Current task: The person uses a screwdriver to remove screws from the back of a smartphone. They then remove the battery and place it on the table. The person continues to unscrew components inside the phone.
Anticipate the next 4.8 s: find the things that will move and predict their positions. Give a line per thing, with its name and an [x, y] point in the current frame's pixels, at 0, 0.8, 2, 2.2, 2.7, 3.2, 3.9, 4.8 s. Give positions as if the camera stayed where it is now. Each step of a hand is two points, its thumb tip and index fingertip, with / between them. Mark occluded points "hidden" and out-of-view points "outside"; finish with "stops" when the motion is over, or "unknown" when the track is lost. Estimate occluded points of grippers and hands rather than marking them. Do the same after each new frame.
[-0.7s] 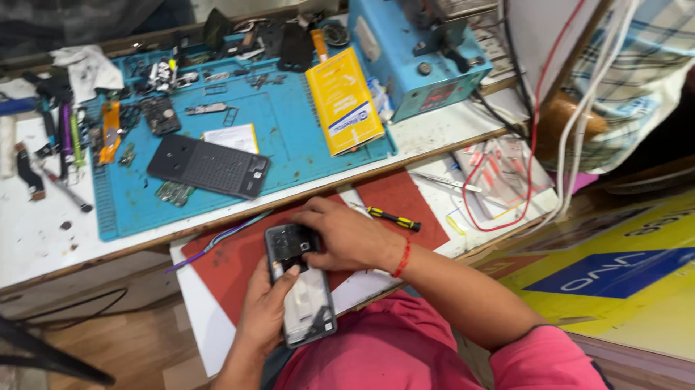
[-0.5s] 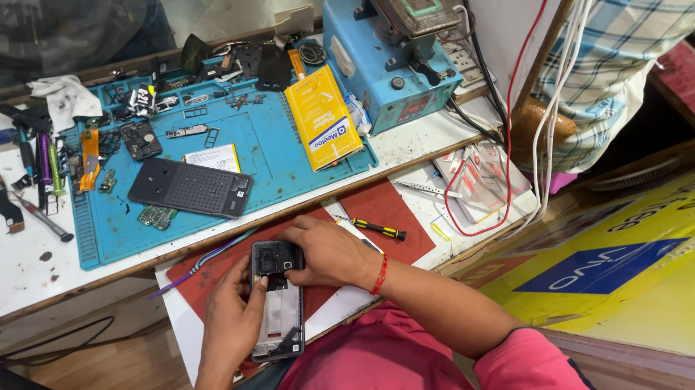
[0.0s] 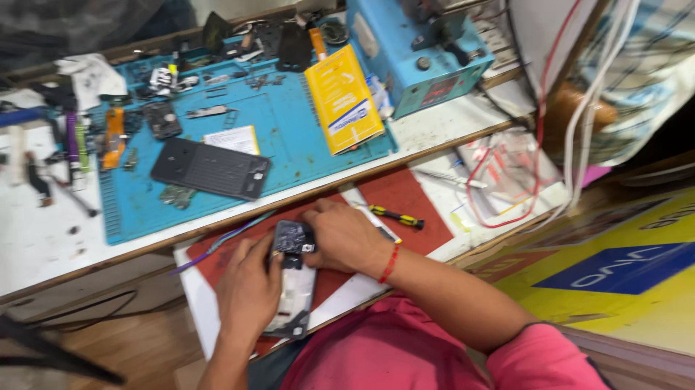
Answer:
blue-edged phone back frame: [291, 277] [290, 269] [273, 266] [274, 267] [277, 264] [277, 262] stops
white and orange phone battery: [382, 233] hidden [357, 232] [358, 234] [376, 231] [299, 292] [304, 290] [354, 246]
left hand: [280, 254]/[272, 231] [311, 313]/[282, 290] [273, 316]/[261, 292] [274, 319]/[263, 293] [276, 318]/[264, 293] [275, 314]/[263, 288] [282, 306]/[271, 287] [279, 302]/[271, 288]
right hand: [306, 259]/[306, 223] [295, 245]/[308, 216] [355, 260]/[361, 219] [361, 256]/[364, 214] [393, 234]/[379, 222] [315, 305]/[317, 268] [320, 301]/[322, 250] [328, 251]/[329, 241]

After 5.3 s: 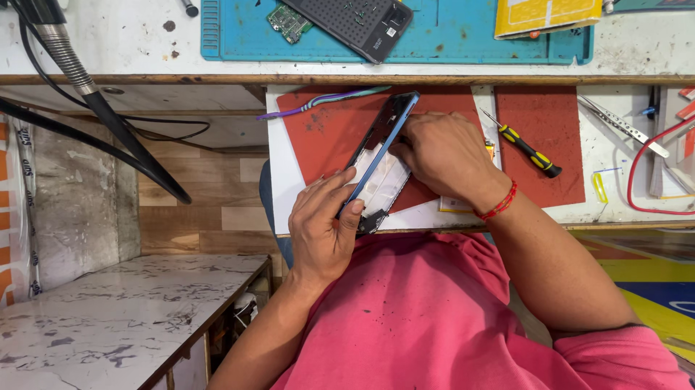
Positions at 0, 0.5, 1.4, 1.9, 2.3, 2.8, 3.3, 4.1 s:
blue-edged phone back frame: [379, 154] [377, 157] [373, 146] [366, 145] [368, 143] [371, 141] [362, 143] [359, 143]
white and orange phone battery: [465, 179] [465, 179] [461, 180] [457, 156] [471, 159] stops
left hand: [363, 201]/[357, 186] [361, 202]/[355, 187] [351, 196]/[351, 183] [345, 190]/[346, 184] [343, 189]/[344, 181] [343, 185]/[342, 178] [336, 183]/[339, 175] [334, 186]/[334, 177]
right hand: [393, 149]/[413, 145] [390, 146]/[413, 138] [456, 212]/[464, 134] [442, 192]/[469, 116] [384, 232]/[370, 211] [367, 220]/[362, 211] [358, 235]/[347, 215] [365, 223]/[361, 214]

